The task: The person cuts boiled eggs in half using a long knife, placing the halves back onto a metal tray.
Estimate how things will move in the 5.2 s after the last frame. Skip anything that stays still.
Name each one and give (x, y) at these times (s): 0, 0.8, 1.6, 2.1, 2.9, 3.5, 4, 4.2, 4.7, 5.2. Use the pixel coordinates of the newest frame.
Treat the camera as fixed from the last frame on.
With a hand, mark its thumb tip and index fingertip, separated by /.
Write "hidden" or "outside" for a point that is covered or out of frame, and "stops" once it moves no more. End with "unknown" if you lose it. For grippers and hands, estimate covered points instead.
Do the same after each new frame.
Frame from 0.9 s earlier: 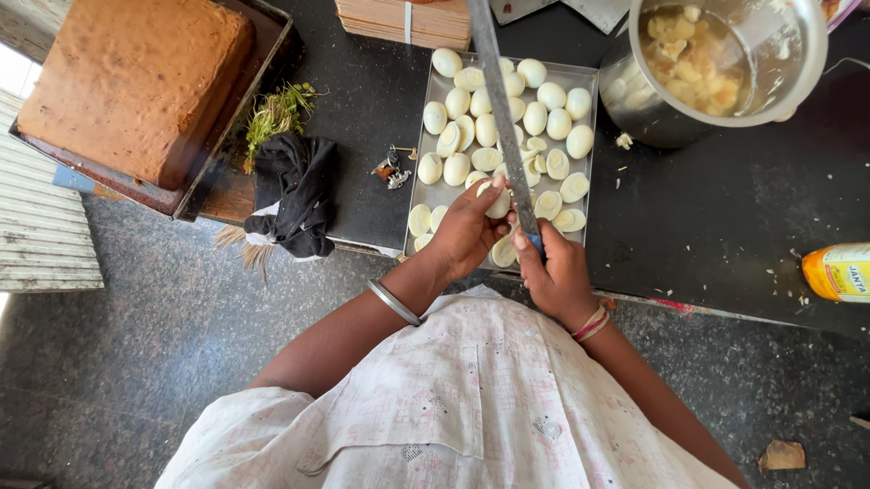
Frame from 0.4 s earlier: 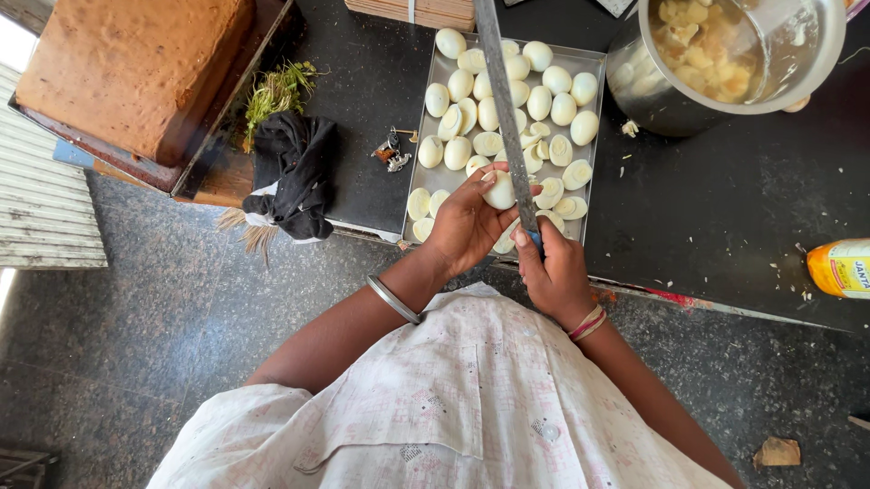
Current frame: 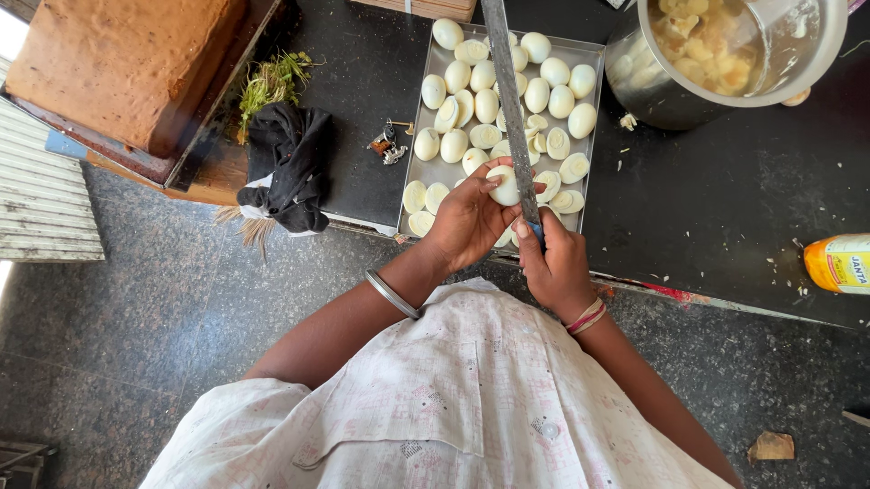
long knife with blue handle: (513, 117) (499, 142) (489, 178) (500, 151) (521, 154) (508, 152) (525, 160) (525, 163) (519, 159) (521, 127)
peeled boiled egg: (504, 185) (481, 132) (511, 212) (475, 203) (423, 174) hidden hidden hidden hidden hidden
peeled boiled egg: (476, 162) (476, 162) (476, 162) (476, 162) (476, 162) (476, 162) (476, 162) (476, 162) (470, 145) (464, 127)
left hand: (494, 177)/(513, 161) (474, 126)/(493, 98) (498, 217)/(519, 184) (452, 182)/(487, 173) (423, 181)/(431, 163) (421, 199)/(427, 163) (439, 196)/(443, 171) (434, 197)/(438, 177) (448, 188)/(470, 171) (464, 170)/(477, 135)
right hand: (517, 222)/(518, 229) (524, 248)/(531, 249) (529, 262)/(542, 258) (518, 228)/(513, 243) (505, 228)/(494, 245) (498, 225)/(486, 241) (507, 231)/(494, 245) (506, 234)/(494, 248) (509, 231)/(497, 245) (513, 224)/(505, 234)

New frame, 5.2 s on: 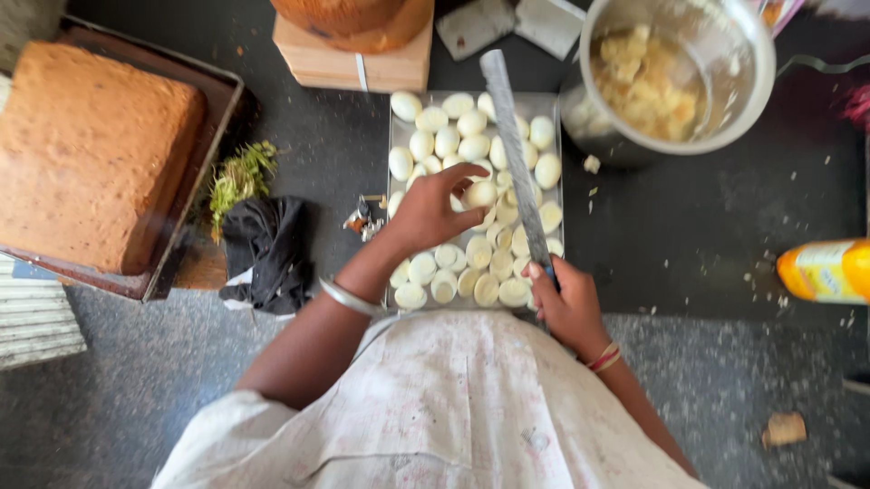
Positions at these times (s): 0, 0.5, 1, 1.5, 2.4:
long knife with blue handle: (521, 178) (488, 126) (475, 178) (458, 186) (444, 196)
peeled boiled egg: (480, 193) (488, 178) (451, 145) (458, 193) (459, 204)
left hand: (476, 224)/(481, 191) (479, 175)/(496, 154) (441, 139)/(453, 113) (468, 193)/(466, 175) (446, 184)/(444, 168)
right hand: (532, 266)/(525, 276) (502, 235)/(515, 242) (498, 274)/(511, 266) (486, 268)/(506, 270) (492, 264)/(497, 242)

